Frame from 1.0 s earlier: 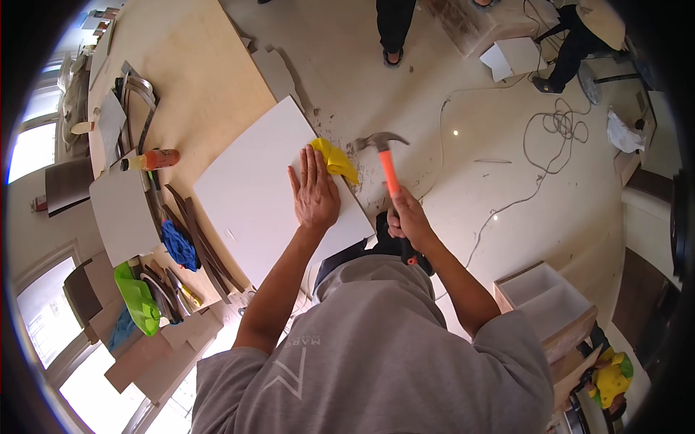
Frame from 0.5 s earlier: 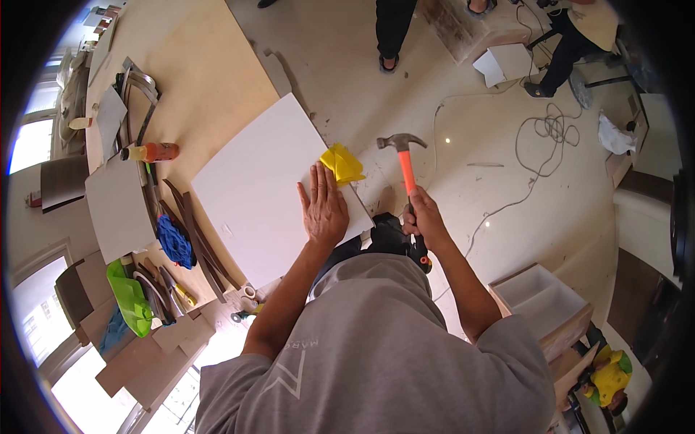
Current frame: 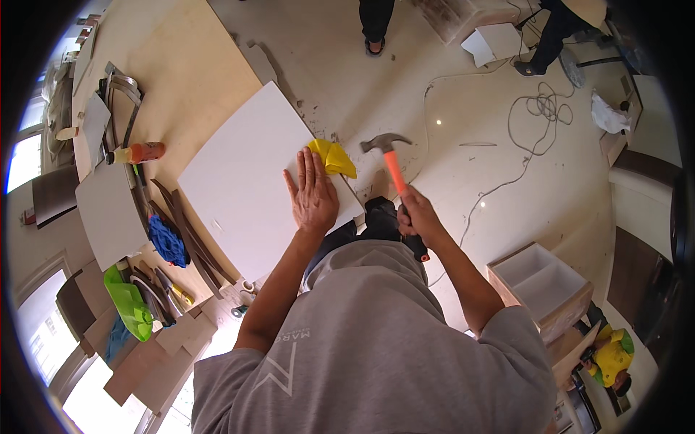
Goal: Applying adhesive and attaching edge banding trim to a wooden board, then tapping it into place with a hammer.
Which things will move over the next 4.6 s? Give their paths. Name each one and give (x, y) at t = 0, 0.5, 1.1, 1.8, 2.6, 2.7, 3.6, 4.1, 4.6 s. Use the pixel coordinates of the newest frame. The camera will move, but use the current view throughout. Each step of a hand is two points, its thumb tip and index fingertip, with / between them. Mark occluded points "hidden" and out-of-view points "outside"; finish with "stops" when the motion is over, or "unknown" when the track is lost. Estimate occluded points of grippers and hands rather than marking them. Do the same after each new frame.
claw hammer with orange handle: (397, 180) (392, 214) (410, 220) (420, 198) (394, 243) (403, 238) (387, 176) (336, 104) (341, 116)
yellow cloth: (332, 157) (340, 170) (350, 185) (356, 194) (351, 199) (352, 201) (327, 145) (287, 92) (288, 90)
right hand: (402, 189)/(390, 189) (403, 217)/(391, 214) (410, 236)/(398, 234) (423, 208)/(408, 204) (407, 252)/(397, 248) (411, 250)/(399, 245) (389, 187)/(376, 182) (339, 108)/(329, 113) (348, 116)/(336, 119)

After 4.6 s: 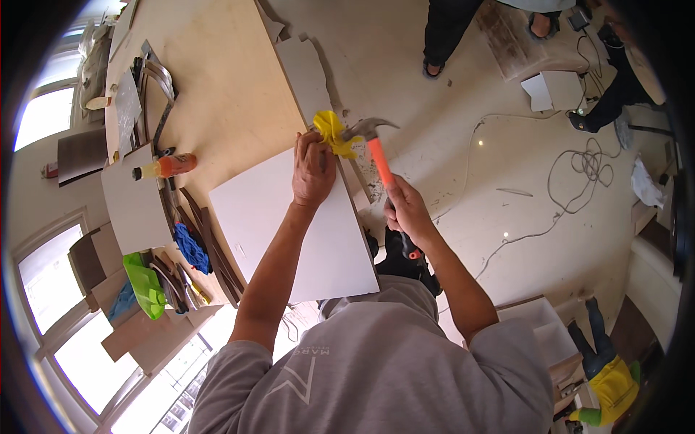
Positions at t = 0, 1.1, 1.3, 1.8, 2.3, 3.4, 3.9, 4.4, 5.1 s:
claw hammer with orange handle: (384, 174) (427, 184) (434, 193) (423, 210) (401, 182) (426, 193) (385, 188) (360, 180) (387, 211)
yellow cloth: (333, 132) (331, 132) (319, 148) (347, 146) (346, 186) (291, 189) (343, 170) (334, 168) (351, 200)
left hand: (329, 146)/(327, 143) (321, 140)/(316, 134) (297, 177)/(295, 173) (345, 167)/(342, 150) (332, 193)/(330, 188) (282, 173)/(288, 155) (324, 162)/(317, 139) (319, 160)/(306, 138) (336, 200)/(323, 177)
right hand: (392, 178)/(379, 174) (425, 192)/(418, 181) (428, 193)/(419, 179) (424, 214)/(413, 208) (405, 187)/(393, 187) (421, 204)/(416, 201) (391, 192)/(377, 191) (365, 180)/(353, 180) (392, 214)/(381, 213)

